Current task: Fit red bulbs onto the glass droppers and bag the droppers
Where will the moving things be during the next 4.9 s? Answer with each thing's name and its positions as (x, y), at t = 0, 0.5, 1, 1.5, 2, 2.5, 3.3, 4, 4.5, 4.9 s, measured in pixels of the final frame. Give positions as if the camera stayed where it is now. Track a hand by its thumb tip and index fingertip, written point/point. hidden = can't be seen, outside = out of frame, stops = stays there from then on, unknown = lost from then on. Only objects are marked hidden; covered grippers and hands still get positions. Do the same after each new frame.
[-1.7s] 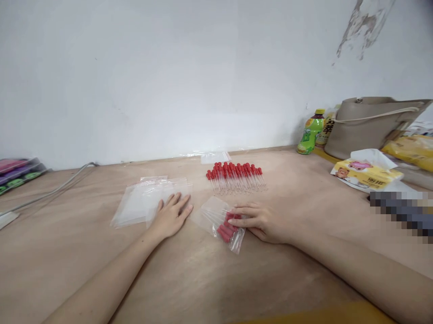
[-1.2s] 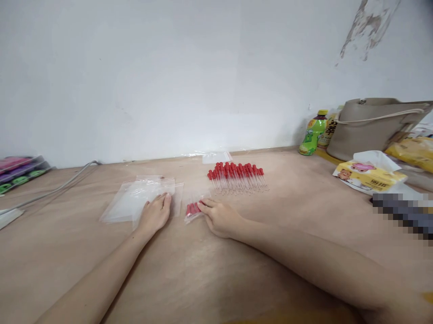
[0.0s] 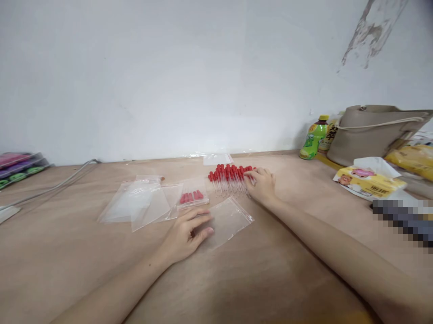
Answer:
clear zip bag: (225, 222) (232, 227) stops
red-bulb glass dropper: hidden hidden (253, 175) (258, 206) (241, 228) (235, 232) (233, 234) stops
red-bulb glass dropper: hidden hidden hidden hidden hidden hidden hidden (248, 171) (257, 205) (241, 225)
left hand: (211, 232)/(216, 219) (211, 243)/(222, 229) (211, 242)/(222, 227) (214, 250)/(223, 224) (216, 251)/(224, 221) (215, 251)/(225, 227) (216, 241)/(227, 232) (215, 239)/(226, 224) (218, 244)/(226, 219) unknown
right hand: (247, 177)/(244, 176) (233, 165)/(233, 167) (256, 161)/(257, 162) (268, 192)/(268, 191) (257, 227)/(256, 224) (252, 230)/(244, 227) (252, 182)/(250, 182) (249, 160)/(249, 160) (267, 194)/(270, 195) (254, 223)/(256, 220)

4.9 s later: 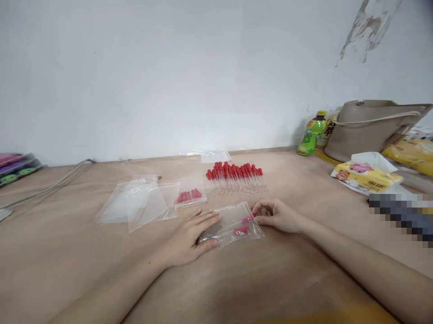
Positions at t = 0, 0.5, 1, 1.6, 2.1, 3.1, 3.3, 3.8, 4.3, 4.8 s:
red-bulb glass dropper: (239, 223) (232, 229) stops
red-bulb glass dropper: hidden hidden (253, 174) (262, 193) (237, 220) (231, 225) stops
red-bulb glass dropper: hidden hidden hidden hidden hidden hidden hidden (263, 182) (259, 203) (243, 218)
right hand: (253, 221)/(255, 217) (253, 197)/(252, 197) (247, 168)/(251, 170) (263, 185)/(270, 180) (249, 219)/(250, 217) (234, 167)/(235, 168) (232, 166)/(233, 166) (265, 172)/(270, 170) (265, 194)/(267, 193) (253, 217)/(253, 214)

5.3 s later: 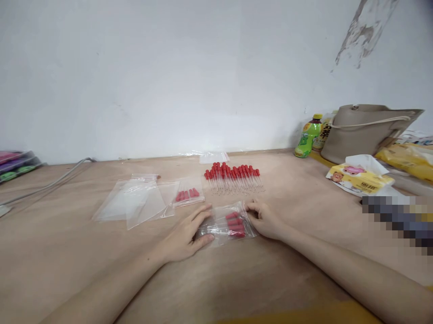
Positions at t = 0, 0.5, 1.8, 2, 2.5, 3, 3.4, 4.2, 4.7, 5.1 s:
clear zip bag: (229, 223) (229, 224) (230, 224) (229, 223) (229, 223) (227, 224) (228, 223) (233, 218) (214, 184) (187, 189)
red-bulb glass dropper: hidden hidden (270, 187) (261, 196) (250, 203) (235, 213) (228, 214) hidden hidden hidden
left hand: (211, 236)/(216, 218) (211, 236)/(211, 227) (211, 236)/(217, 218) (211, 236)/(217, 218) (211, 236)/(217, 217) (211, 236)/(217, 215) (212, 236)/(218, 216) (209, 227)/(213, 209) (187, 201)/(191, 193) (167, 197)/(161, 188)
right hand: (245, 213)/(243, 218) (242, 175)/(244, 178) (264, 186)/(275, 173) (260, 191)/(267, 181) (255, 196)/(258, 193) (247, 212)/(240, 209) (240, 209)/(242, 211) (243, 206)/(242, 208) (228, 180)/(229, 180) (194, 184)/(197, 184)

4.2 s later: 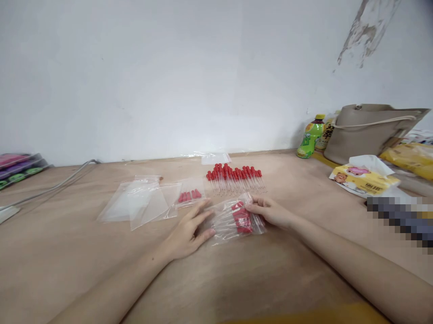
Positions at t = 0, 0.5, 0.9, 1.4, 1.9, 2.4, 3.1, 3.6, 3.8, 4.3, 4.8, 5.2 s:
clear zip bag: (235, 219) (216, 184) (189, 189) stops
clear zip bag: (149, 208) (149, 208) (145, 209) (147, 202) (147, 198) (219, 215) (228, 221) stops
red-bulb glass dropper: hidden hidden hidden hidden hidden hidden hidden (241, 178) (252, 173) (260, 196) (245, 216) (235, 223)
left hand: (211, 228)/(215, 210) (189, 201)/(193, 194) (169, 198)/(164, 189) (159, 199)/(156, 201) (154, 201)/(153, 205) (205, 230)/(215, 212) (211, 237)/(223, 228) (212, 239)/(224, 227) (212, 238)/(224, 226) (213, 238)/(224, 224) (215, 240)/(223, 218) (215, 241)/(225, 218)
right hand: (245, 207)/(244, 209) (230, 181)/(231, 180) (196, 185)/(199, 185) (233, 211)/(237, 218) (246, 203)/(249, 209) (248, 199)/(248, 203) (239, 178)/(241, 182) (241, 175)/(244, 179) (249, 173)/(252, 180) (255, 194)/(265, 183) (252, 217)/(251, 213) (246, 224)/(243, 224)

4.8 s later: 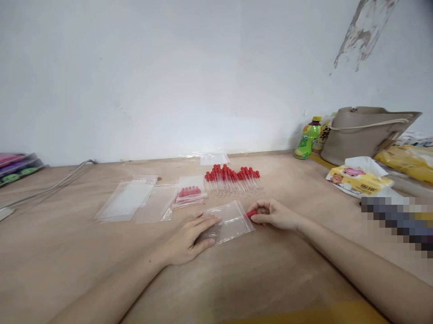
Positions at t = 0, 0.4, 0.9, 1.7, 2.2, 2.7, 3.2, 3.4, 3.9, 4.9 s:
red-bulb glass dropper: (243, 217) (234, 224) (231, 225) (232, 230) (230, 236) (230, 229) stops
red-bulb glass dropper: hidden hidden hidden hidden hidden (241, 180) (249, 179) (265, 196) (246, 211) (229, 224)
left hand: (213, 241)/(222, 219) (214, 242)/(223, 219) (216, 242)/(225, 218) (213, 244)/(220, 222) (213, 244)/(223, 228) (211, 234)/(222, 226) (211, 236)/(222, 229) (210, 233)/(222, 228) (210, 234)/(221, 216) (211, 236)/(223, 221)
right hand: (250, 218)/(249, 214) (244, 225)/(242, 225) (241, 220)/(243, 222) (247, 230)/(249, 226) (250, 226)/(249, 226) (238, 179)/(239, 181) (246, 175)/(250, 171) (262, 191)/(271, 177) (256, 209)/(256, 208) (249, 194)/(247, 196)

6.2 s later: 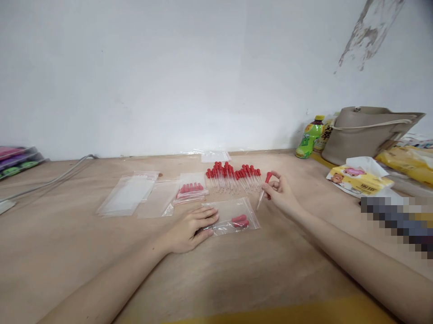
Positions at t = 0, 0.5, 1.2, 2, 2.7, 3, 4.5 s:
red-bulb glass dropper: (264, 190) (246, 207) (229, 215) stops
red-bulb glass dropper: hidden hidden hidden (249, 178) (261, 185) (269, 190) (236, 210)
right hand: (262, 183)/(268, 174) (254, 201)/(254, 199) (247, 209)/(244, 208) (247, 175)/(247, 175) (255, 185)/(265, 171) (263, 188)/(279, 174) (248, 206)/(245, 205)

